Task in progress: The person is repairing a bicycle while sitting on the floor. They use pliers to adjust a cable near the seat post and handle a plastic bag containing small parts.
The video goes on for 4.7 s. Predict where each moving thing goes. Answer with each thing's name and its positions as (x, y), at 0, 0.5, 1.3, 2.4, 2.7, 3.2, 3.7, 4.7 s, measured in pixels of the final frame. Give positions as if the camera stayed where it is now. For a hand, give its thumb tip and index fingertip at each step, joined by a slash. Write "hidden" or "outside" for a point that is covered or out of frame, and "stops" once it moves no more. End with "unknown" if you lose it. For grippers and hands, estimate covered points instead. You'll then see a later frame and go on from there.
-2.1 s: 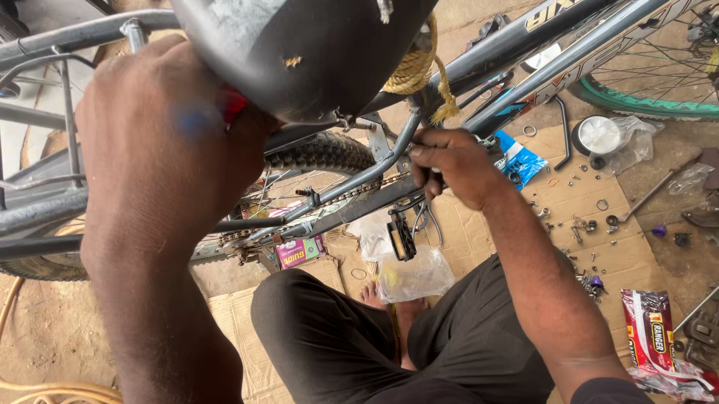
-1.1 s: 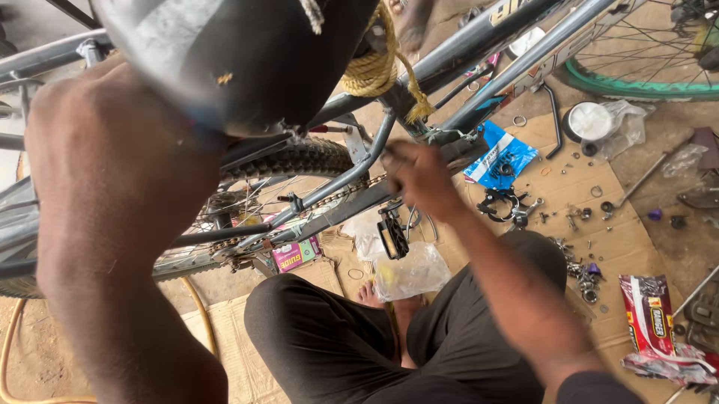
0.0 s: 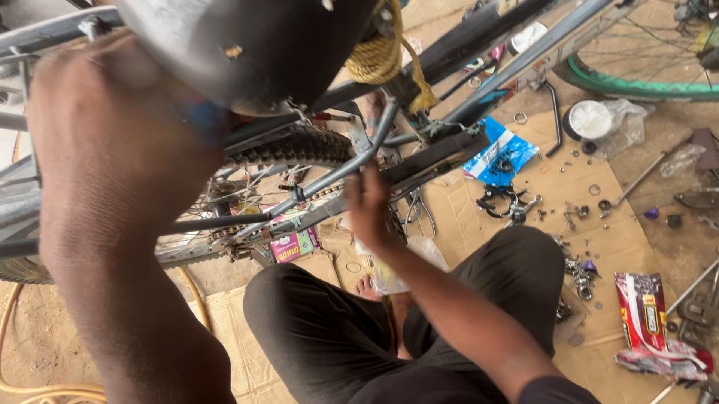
red-handled pliers: (234, 119) (237, 108) (241, 109) (207, 88) (210, 86) (211, 87) (220, 97) (219, 91)
small metal wrench: (386, 145) (391, 140) (395, 144) (391, 140) (395, 141) (402, 143) (374, 169) (372, 166)
left hand: (197, 69)/(193, 85) (180, 66)/(174, 89) (213, 77)/(187, 83) (236, 97)/(203, 81) (232, 94)/(195, 85) (227, 83)/(207, 77) (234, 84)/(215, 78) (234, 90)/(214, 80)
right hand: (353, 163)/(347, 156) (388, 145)/(384, 156) (391, 154)/(381, 155) (379, 154)/(375, 157) (355, 168)/(348, 166) (395, 142)/(391, 148) (364, 171)/(360, 159) (361, 170)/(354, 169)

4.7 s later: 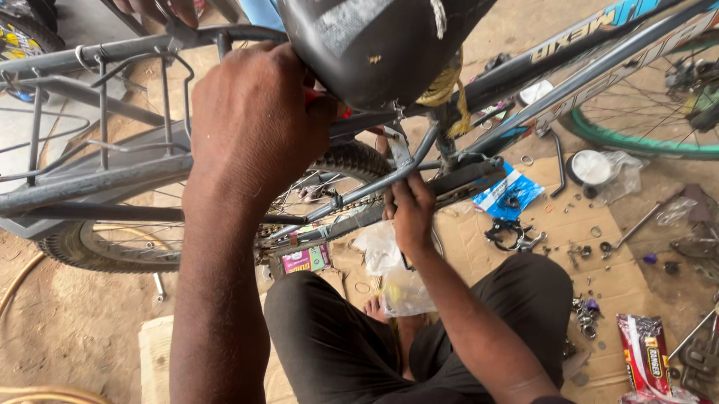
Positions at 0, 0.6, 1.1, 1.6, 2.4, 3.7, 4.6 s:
red-handled pliers: (315, 98) (313, 101) (312, 98) (306, 98) (302, 95) (300, 102) (298, 100)
small metal wrench: (404, 182) (417, 174) (425, 170) (432, 165) (422, 173) (437, 167) (412, 185)
right hand: (394, 184)/(388, 183) (417, 172)/(414, 181) (385, 185)/(389, 170) (427, 163)/(421, 172) (422, 179)/(411, 181) (429, 168)/(424, 174) (406, 191)/(399, 194)

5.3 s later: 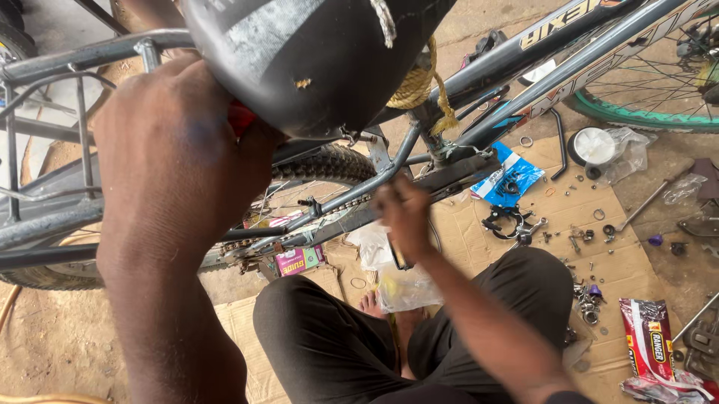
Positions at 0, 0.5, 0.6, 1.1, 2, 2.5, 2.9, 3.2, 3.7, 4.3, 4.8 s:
small metal wrench: (393, 183) (415, 164) (424, 149) (417, 152) (379, 191) (417, 162) (377, 192) (405, 173) (412, 169) (420, 164) (387, 191)
left hand: (283, 109)/(252, 104) (272, 103)/(247, 110) (268, 103)/(244, 111) (249, 94)/(228, 115) (258, 105)/(242, 114) (267, 110)/(243, 112) (274, 107)/(246, 105) (267, 103)/(242, 105) (274, 108)/(249, 105) (276, 115)/(248, 106) (277, 117)/(245, 117)
right hand: (380, 179)/(376, 189) (416, 173)/(405, 169) (418, 157)/(410, 159) (419, 154)/(408, 157) (372, 201)/(363, 191) (413, 170)/(403, 173) (367, 204)/(373, 177) (393, 176)/(385, 172) (370, 181)/(366, 172) (411, 163)/(407, 173) (376, 184)/(372, 194)

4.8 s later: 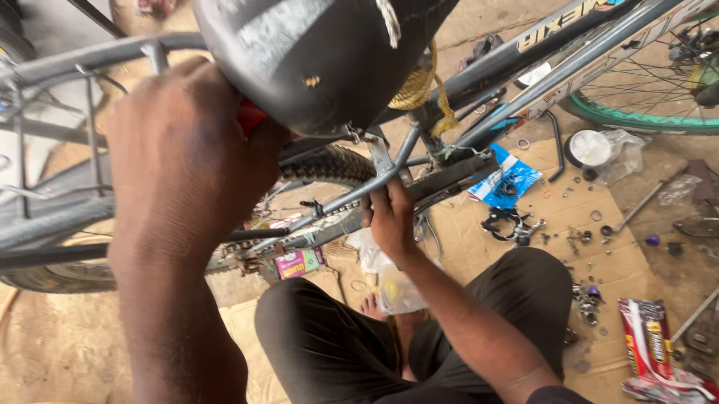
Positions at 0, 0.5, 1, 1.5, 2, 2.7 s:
small metal wrench: (385, 189) (404, 173) (424, 156) (417, 161) (419, 158) (423, 155)
right hand: (375, 182)/(371, 191) (402, 170)/(393, 164) (415, 153)/(413, 161) (409, 159)/(403, 165) (360, 183)/(361, 170) (417, 158)/(406, 163)

